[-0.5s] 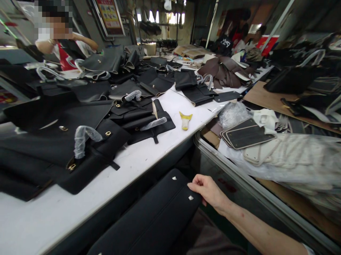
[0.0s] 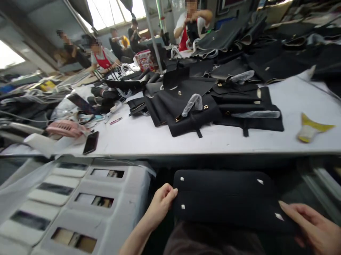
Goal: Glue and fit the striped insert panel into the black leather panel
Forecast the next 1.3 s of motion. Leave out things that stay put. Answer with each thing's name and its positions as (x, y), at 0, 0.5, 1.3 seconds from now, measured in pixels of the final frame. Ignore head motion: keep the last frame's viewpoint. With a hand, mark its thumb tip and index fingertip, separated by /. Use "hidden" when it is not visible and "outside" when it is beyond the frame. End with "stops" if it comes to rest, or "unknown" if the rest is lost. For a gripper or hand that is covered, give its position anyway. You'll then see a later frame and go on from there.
black leather panel with metal studs: (228, 199) (214, 200) (208, 204)
left hand: (178, 188)/(172, 197) (172, 190)/(168, 199) (167, 189)/(165, 197)
right hand: (280, 202)/(283, 211) (238, 215)/(240, 185) (184, 215)/(187, 183)

